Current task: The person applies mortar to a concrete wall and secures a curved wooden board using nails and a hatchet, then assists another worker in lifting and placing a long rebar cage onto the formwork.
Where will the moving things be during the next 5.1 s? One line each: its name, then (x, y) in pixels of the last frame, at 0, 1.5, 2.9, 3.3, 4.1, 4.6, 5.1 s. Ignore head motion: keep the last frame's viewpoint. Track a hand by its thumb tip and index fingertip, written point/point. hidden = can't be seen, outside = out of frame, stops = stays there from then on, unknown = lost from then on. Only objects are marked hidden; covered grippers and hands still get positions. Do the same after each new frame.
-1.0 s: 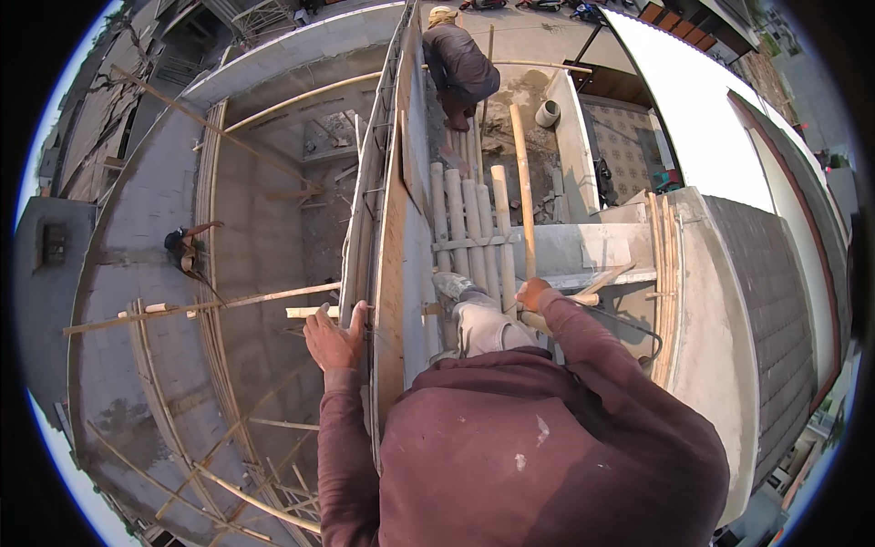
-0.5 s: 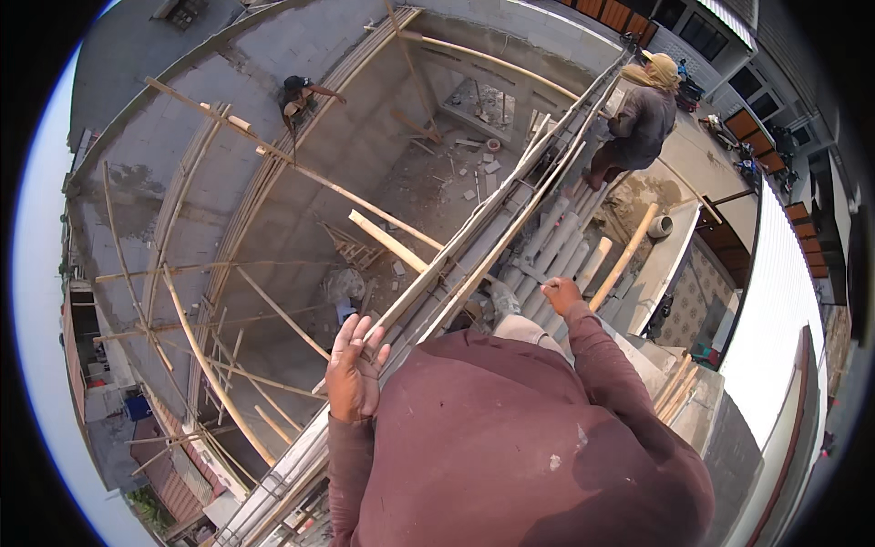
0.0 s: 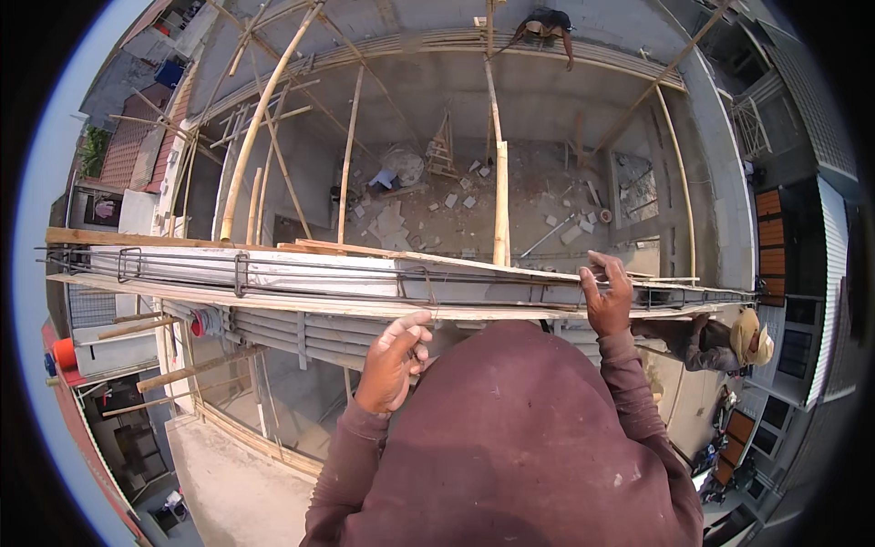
thin metal tie wire: hidden hidden hidden hidden hidden (356, 342) (426, 342)
left hand: (414, 328)/(427, 316) (328, 299)/(339, 297) (335, 342)/(335, 337) (336, 338)/(340, 326) (344, 325)/(345, 314) (338, 346)/(342, 340) (311, 357)/(309, 354)
right hand: (589, 271)/(595, 256) (474, 310)/(464, 239) (378, 356)/(375, 342) (394, 326)/(387, 339) (371, 339)/(371, 343) (348, 354)/(354, 356) (433, 375)/(435, 375)

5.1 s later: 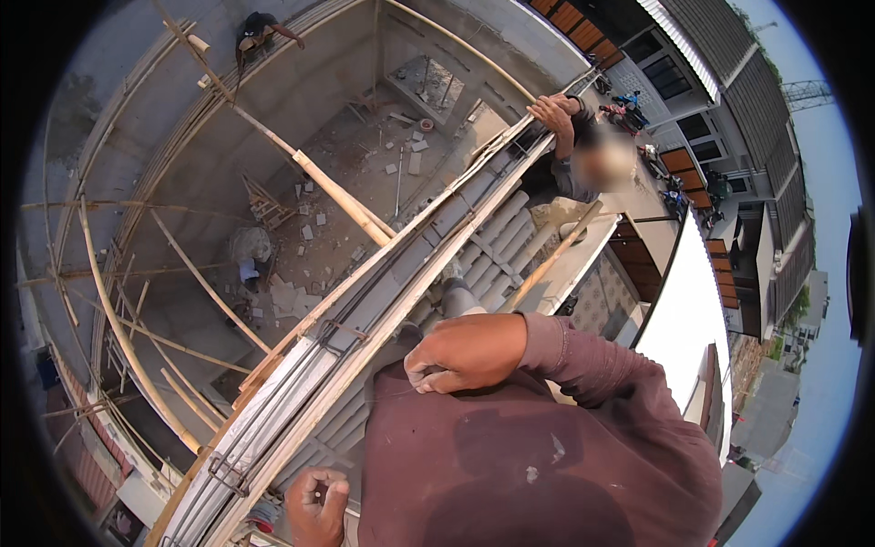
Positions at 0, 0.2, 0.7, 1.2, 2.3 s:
thin metal tie wire: (396, 377) (410, 375) (536, 239) (520, 165) (496, 194)
left hand: (344, 479)/(340, 477) (376, 405)/(355, 381) (505, 241)/(487, 247) (484, 164)/(473, 163) (445, 194)/(439, 197)
right hand: (430, 395)/(432, 391) (448, 378)/(443, 374) (572, 241)/(560, 246) (570, 168)/(565, 178) (555, 178)/(551, 179)

